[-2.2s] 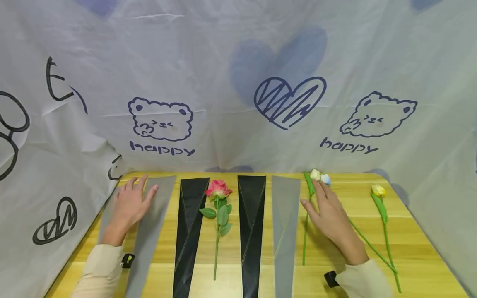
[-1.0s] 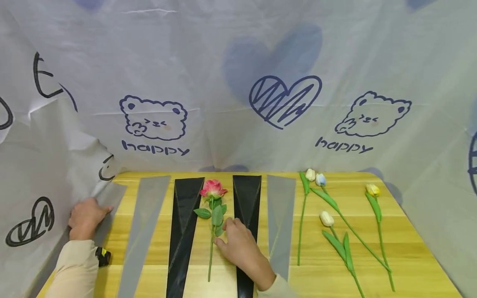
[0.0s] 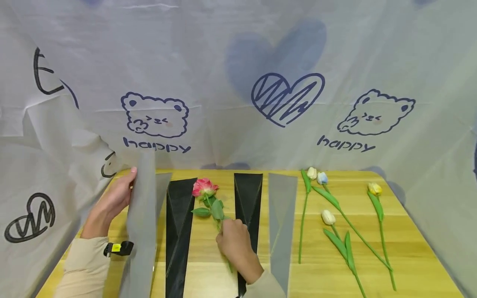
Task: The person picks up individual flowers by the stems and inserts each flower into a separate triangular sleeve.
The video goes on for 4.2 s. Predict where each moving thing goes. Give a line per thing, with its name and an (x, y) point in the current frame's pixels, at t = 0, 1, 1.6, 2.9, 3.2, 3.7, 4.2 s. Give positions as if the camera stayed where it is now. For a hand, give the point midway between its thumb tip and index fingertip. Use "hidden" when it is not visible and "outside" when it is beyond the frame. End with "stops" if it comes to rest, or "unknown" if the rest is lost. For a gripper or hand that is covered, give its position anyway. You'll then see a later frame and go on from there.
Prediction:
pink rose: (215, 212) (271, 160) (282, 159) (309, 155) (300, 157) (279, 168) (274, 178)
translucent gray triangular sleeve: (142, 228) (194, 219) (202, 220) (219, 222) stops
left hand: (148, 170) (202, 184) (213, 187) (232, 198) (235, 198) (239, 198) (240, 197)
right hand: (224, 229) (266, 182) (274, 181) (284, 169) (275, 171) (257, 182) (254, 185)

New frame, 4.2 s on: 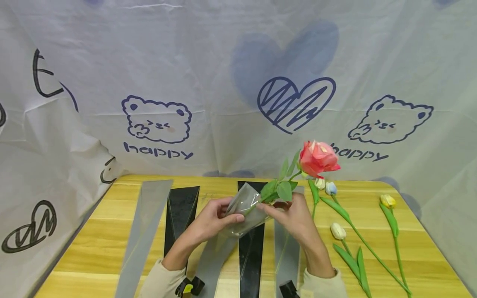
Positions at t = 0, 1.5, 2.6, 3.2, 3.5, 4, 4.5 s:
pink rose: (281, 189) (270, 197) (256, 213) (273, 201) (263, 210) (257, 217) (251, 204)
translucent gray triangular sleeve: (223, 241) (221, 238) (226, 247) (233, 237) (231, 237) (229, 239) (227, 235)
left hand: (243, 207) (243, 208) (245, 209) (249, 223) (250, 221) (252, 221) (245, 214)
right hand: (259, 196) (280, 183) (261, 199) (282, 189) (275, 197) (269, 204) (279, 190)

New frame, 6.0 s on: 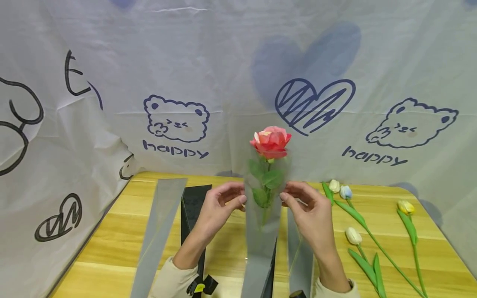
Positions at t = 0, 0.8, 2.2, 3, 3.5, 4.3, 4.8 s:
pink rose: (267, 184) (265, 178) (268, 180) (263, 208) (194, 186) (135, 210) (134, 207)
translucent gray triangular sleeve: (262, 228) (260, 222) (254, 219) (247, 232) (185, 223) (123, 243) (123, 244)
left hand: (244, 191) (242, 185) (257, 193) (255, 203) (194, 187) (134, 208) (145, 202)
right hand: (278, 189) (283, 183) (304, 169) (297, 168) (314, 179) (328, 195) (335, 195)

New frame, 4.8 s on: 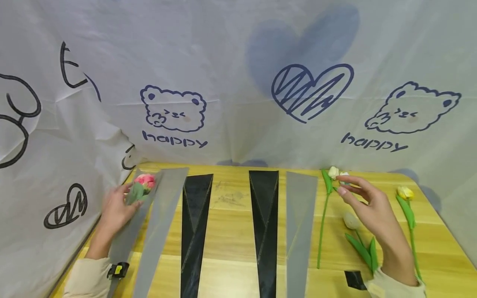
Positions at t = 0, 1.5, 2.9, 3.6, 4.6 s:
translucent gray triangular sleeve: (160, 227) (174, 219) (190, 214) (210, 214) (225, 220)
white tulip with one leaf: (324, 210) (333, 197) (330, 197) (330, 175) (331, 155)
left hand: (147, 191) (177, 194) (194, 177) (213, 179) (237, 193)
right hand: (331, 181) (317, 205) (320, 198) (316, 176) (311, 167)

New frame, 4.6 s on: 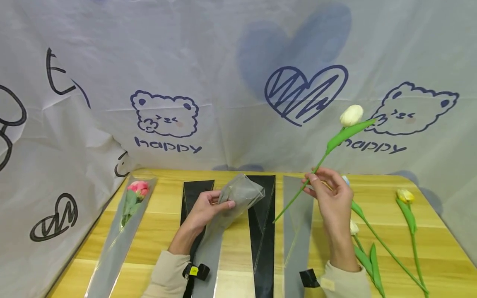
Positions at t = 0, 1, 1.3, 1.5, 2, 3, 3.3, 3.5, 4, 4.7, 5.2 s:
translucent gray triangular sleeve: (216, 230) (215, 230) (215, 229) (216, 228) (223, 229) (226, 233) (226, 234) (226, 235) (229, 234) (234, 233) (235, 235)
white tulip with one leaf: (320, 164) (344, 161) (328, 163) (321, 163) (308, 165) (285, 178) (281, 183) (281, 183) (274, 193) (274, 190) (271, 198)
left hand: (232, 199) (239, 201) (239, 199) (238, 195) (241, 197) (246, 202) (246, 204) (248, 206) (251, 209) (255, 207) (257, 209)
right hand: (307, 171) (325, 165) (313, 166) (307, 167) (296, 170) (273, 186) (270, 192) (270, 192) (265, 200) (270, 191) (267, 201)

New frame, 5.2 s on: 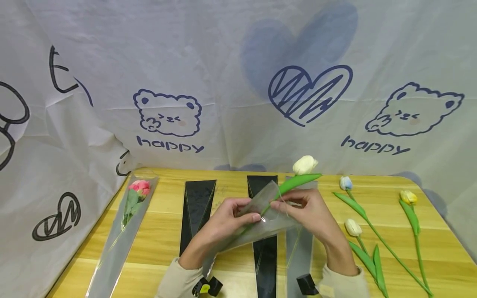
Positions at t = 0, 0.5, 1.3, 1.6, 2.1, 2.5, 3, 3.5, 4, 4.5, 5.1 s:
translucent gray triangular sleeve: (238, 235) (238, 219) (243, 217) (244, 221) (241, 232) (240, 232) (243, 225) (241, 233) (244, 237) (251, 222) (254, 216)
white tulip with one leaf: (274, 199) (291, 190) (286, 199) (283, 203) (272, 207) (266, 209) (259, 200) (263, 206) (265, 207) (277, 199) (274, 200)
left hand: (259, 209) (249, 216) (253, 215) (256, 219) (258, 222) (259, 213) (252, 202) (257, 211) (259, 214) (265, 204) (272, 197)
right hand: (270, 201) (289, 188) (284, 197) (280, 200) (269, 204) (266, 203) (287, 184) (285, 180) (289, 177) (308, 170) (296, 177)

